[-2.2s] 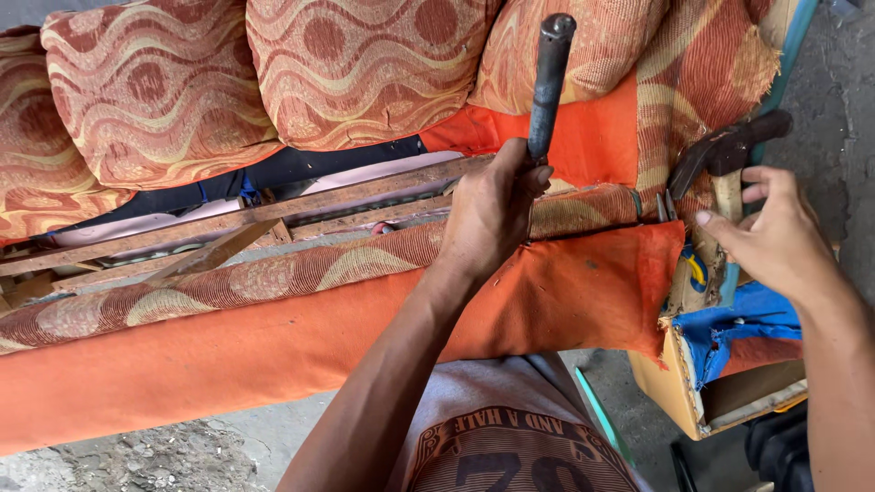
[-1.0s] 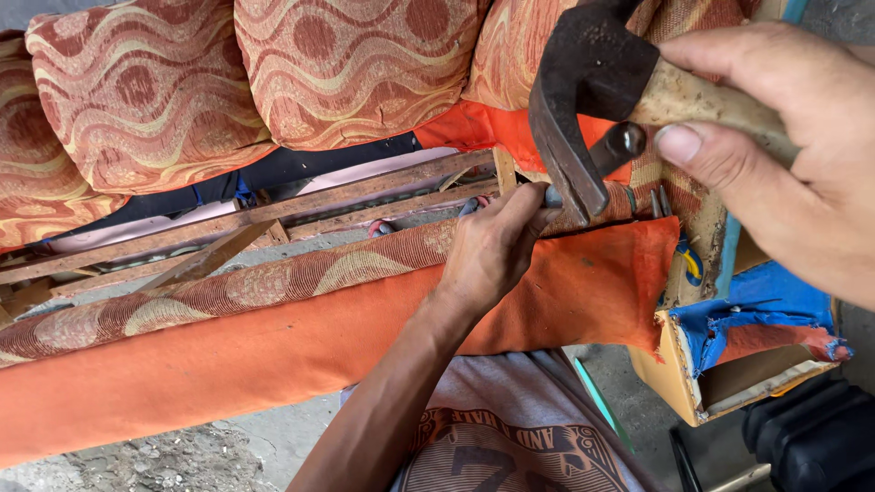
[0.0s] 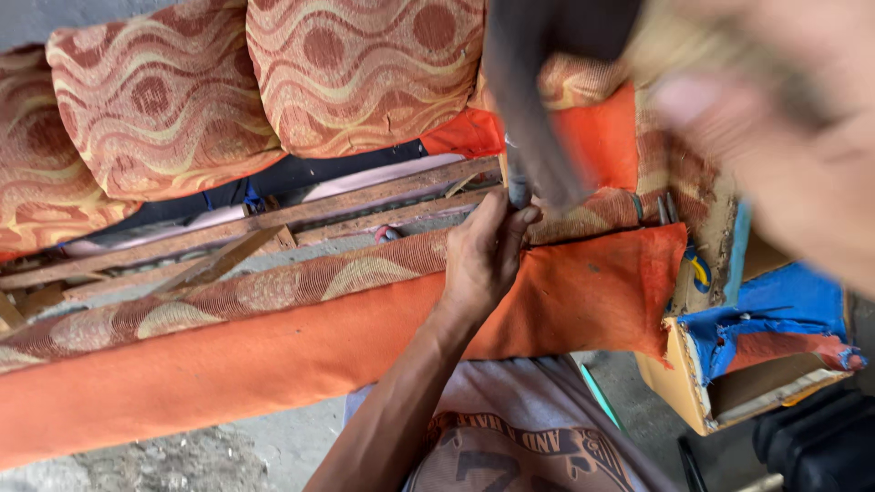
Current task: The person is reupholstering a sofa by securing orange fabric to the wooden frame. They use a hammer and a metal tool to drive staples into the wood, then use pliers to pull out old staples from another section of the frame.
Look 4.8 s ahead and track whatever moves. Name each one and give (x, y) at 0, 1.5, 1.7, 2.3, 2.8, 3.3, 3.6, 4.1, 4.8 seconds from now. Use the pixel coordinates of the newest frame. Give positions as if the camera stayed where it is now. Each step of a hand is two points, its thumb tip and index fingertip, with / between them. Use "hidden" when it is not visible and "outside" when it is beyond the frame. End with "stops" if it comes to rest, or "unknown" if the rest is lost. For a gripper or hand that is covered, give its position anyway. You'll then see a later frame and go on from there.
claw hammer with wooden handle: (656, 41) outside (519, 14) (649, 116) (600, 272) (546, 352) (531, 351) (528, 346) (647, 129)
long screwdriver with gray handle: (518, 191) (495, 140) (502, 140) (504, 116) (464, 142) (450, 174) (489, 189) (463, 241) (455, 131)
orange fabric panel with teal backing: (335, 347) (335, 347) (335, 347) (335, 347) (340, 341) (326, 351) (314, 349) (300, 351) (318, 353)
left hand: (529, 210)/(517, 212) (511, 154)/(500, 165) (515, 147)/(504, 158) (509, 66)/(504, 83) (451, 69)/(459, 104) (465, 137)/(471, 148) (521, 161)/(513, 171) (501, 227)/(497, 224) (473, 98)/(467, 111)
right hand: (635, 114)/(621, 81) (534, 5)/outside (519, 31)/outside (630, 149)/(633, 105) (597, 285)/(610, 264) (551, 349)/(558, 334) (528, 349)/(540, 336) (523, 345)/(531, 334) (649, 182)/(645, 151)

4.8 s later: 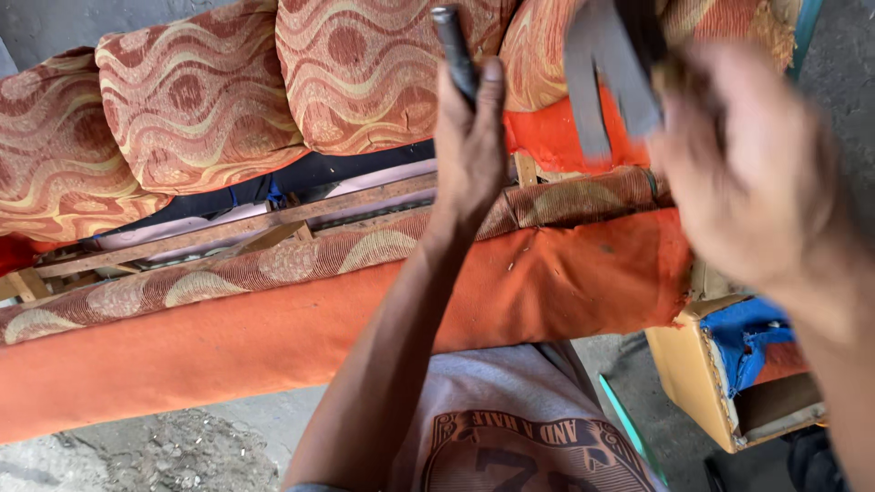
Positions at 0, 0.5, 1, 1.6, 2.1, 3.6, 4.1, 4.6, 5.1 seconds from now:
claw hammer with wooden handle: (656, 75) (549, 15) outside (497, 4) outside (559, 268) (531, 278) (554, 289) (561, 311)
long screwdriver with gray handle: (472, 102) (489, 102) (500, 99) (488, 98) (476, 171) (452, 196) (434, 182) (435, 181) (494, 249)
orange fabric panel with teal backing: (335, 331) (335, 331) (335, 331) (335, 331) (335, 331) (328, 331) (314, 337) (310, 335) (325, 336)
left hand: (489, 67)/(484, 85) (505, 69)/(491, 83) (514, 69)/(503, 93) (502, 61)/(492, 70) (502, 151)/(492, 158) (475, 149)/(476, 196) (454, 137)/(456, 185) (465, 137)/(468, 184) (546, 220)/(516, 242)
right hand: (659, 125)/(655, 102) (526, 11)/(564, 22) (499, 4)/(532, 16) outside (531, 15)/(552, 28) (549, 274)/(574, 255) (531, 292)/(549, 278) (546, 297)/(558, 291) (559, 311)/(558, 296)

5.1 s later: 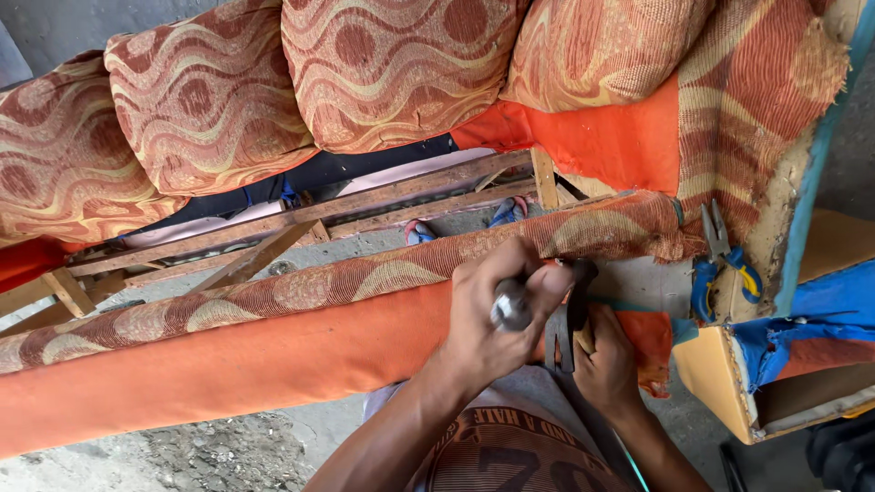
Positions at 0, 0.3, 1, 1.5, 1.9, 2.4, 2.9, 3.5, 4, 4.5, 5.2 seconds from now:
claw hammer with wooden handle: (578, 325) (579, 326) (617, 204) (439, 96) (432, 70) (439, 1) (585, 153) (645, 284) (637, 277) (656, 284) (662, 310)
long screwdriver with gray handle: (510, 294) (496, 363) (488, 175) (470, 153) (480, 134) (474, 129) (513, 387) (430, 275) (486, 188) (595, 288) (535, 196)
left hand: (565, 268)/(533, 284) (541, 349)/(517, 344) (526, 167)/(525, 193) (502, 114)/(499, 162) (501, 93)/(495, 138) (499, 98)/(489, 143) (555, 398)/(521, 405) (455, 232)/(470, 271) (518, 150)/(501, 202) (607, 253)/(627, 236) (562, 206)/(558, 210)
right hand: (577, 325)/(575, 310) (573, 324)/(573, 308) (594, 244)/(625, 198) (462, 134)/(493, 89) (452, 83)/(489, 79) (466, 62)/(513, 60) (581, 186)/(595, 183) (635, 292)/(633, 301) (634, 295)/(629, 296) (626, 308)/(620, 281) (643, 328)/(632, 304)

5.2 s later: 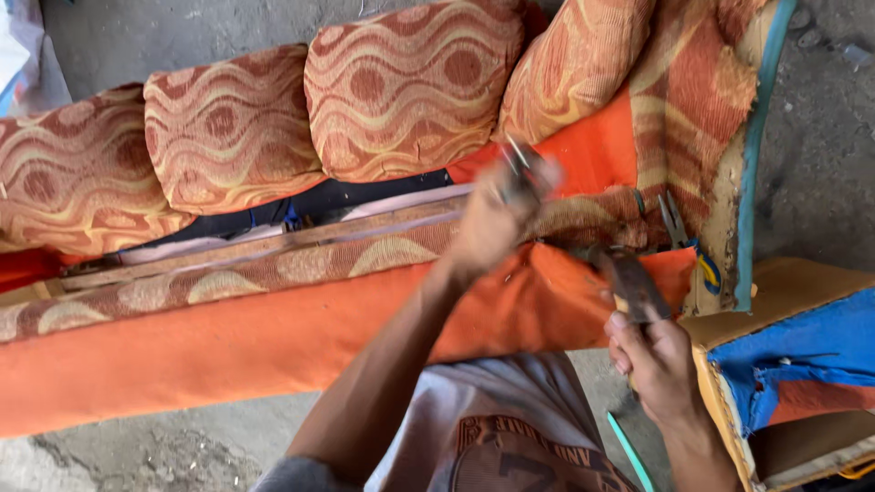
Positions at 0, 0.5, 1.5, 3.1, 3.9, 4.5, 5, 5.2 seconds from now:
claw hammer with wooden handle: (634, 301) (629, 299) (626, 297) hidden (525, 101) (588, 224) (582, 226) (579, 221)
long screwdriver with gray handle: (517, 184) (494, 347) (448, 217) (452, 137) (476, 345) (436, 238) (443, 249) (459, 261)
left hand: (540, 192)/(537, 198) (539, 343)/(522, 339) (478, 186)/(462, 220) (467, 97)/(471, 137) (507, 324)/(489, 340) (470, 194)/(471, 228) (474, 205)/(462, 246) (486, 208)/(475, 247)

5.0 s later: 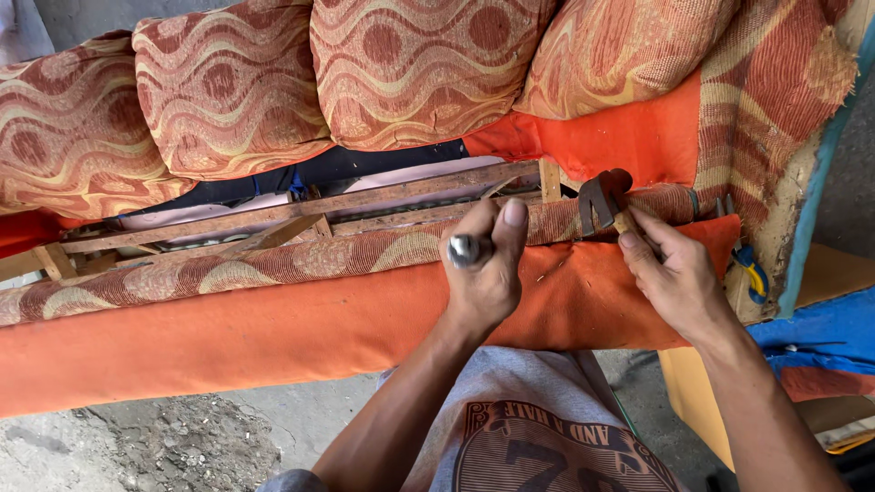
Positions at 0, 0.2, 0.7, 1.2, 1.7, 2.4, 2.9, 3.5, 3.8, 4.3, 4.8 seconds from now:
claw hammer with wooden handle: (623, 221) (628, 221) (624, 32) outside outside outside (623, 198) (626, 255) (609, 277) (592, 270) (509, 385)
long screwdriver with gray handle: (479, 250) (496, 266) (533, 143) (526, 128) (518, 120) (543, 243) (449, 226) (470, 137) (392, 160) (344, 285) (374, 247)
orange fabric panel with teal backing: (362, 325) (362, 325) (362, 325) (362, 325) (362, 325) (362, 325) (362, 325) (338, 331) (334, 330) (378, 316) (312, 328)
left hand: (517, 204)/(500, 247) (532, 209)/(514, 250) (563, 105)/(557, 147) (554, 84)/(550, 128) (547, 86)/(542, 128) (582, 204)/(562, 237) (488, 199)/(483, 232) (476, 82)/(479, 120) (411, 113)/(413, 164) (378, 240)/(368, 267) (393, 224)/(387, 234)
right hand: (624, 244)/(616, 211) (630, 240)/(631, 196) (637, 77)/(650, 48) unknown

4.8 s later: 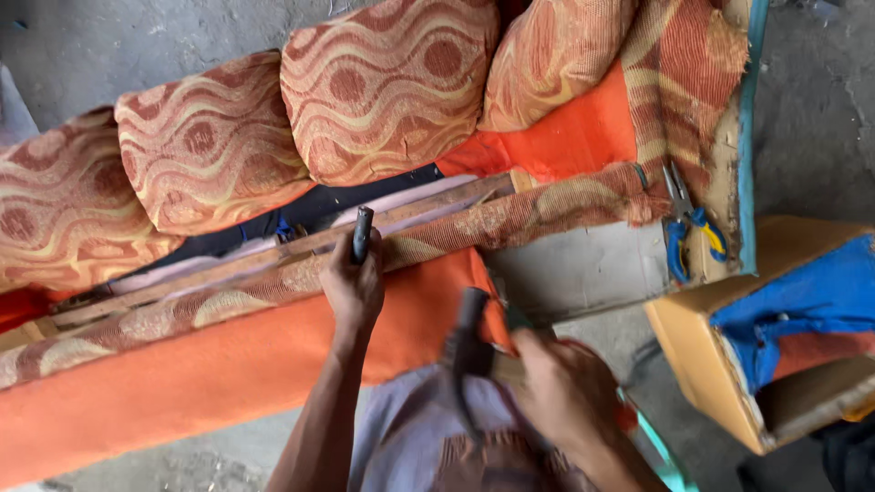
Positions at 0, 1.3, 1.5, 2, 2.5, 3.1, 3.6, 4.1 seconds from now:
claw hammer with wooden handle: (499, 366) (538, 393) (611, 384) (650, 215) (654, 238) stops
long screwdriver with gray handle: (358, 262) (445, 267) (427, 270) (434, 282) (417, 223) (396, 149) (245, 365) (202, 337)
orange fabric panel with teal backing: (308, 353) (291, 351) (281, 342) (293, 339) (264, 358) (194, 393) (277, 323) (272, 299)
left hand: (373, 238)/(369, 250) (466, 276)/(467, 280) (450, 273)/(448, 275) (465, 290)/(437, 285) (444, 251)/(432, 223) (516, 165)/(469, 119) (307, 369)/(244, 344) (230, 328)/(220, 319)
right hand: (515, 344)/(522, 329) (543, 400)/(532, 345) (602, 384)/(586, 347) (638, 229)/(657, 208) (502, 351)/(493, 300) (422, 247)/(415, 255) (443, 156)/(432, 170) (337, 328)/(318, 302)

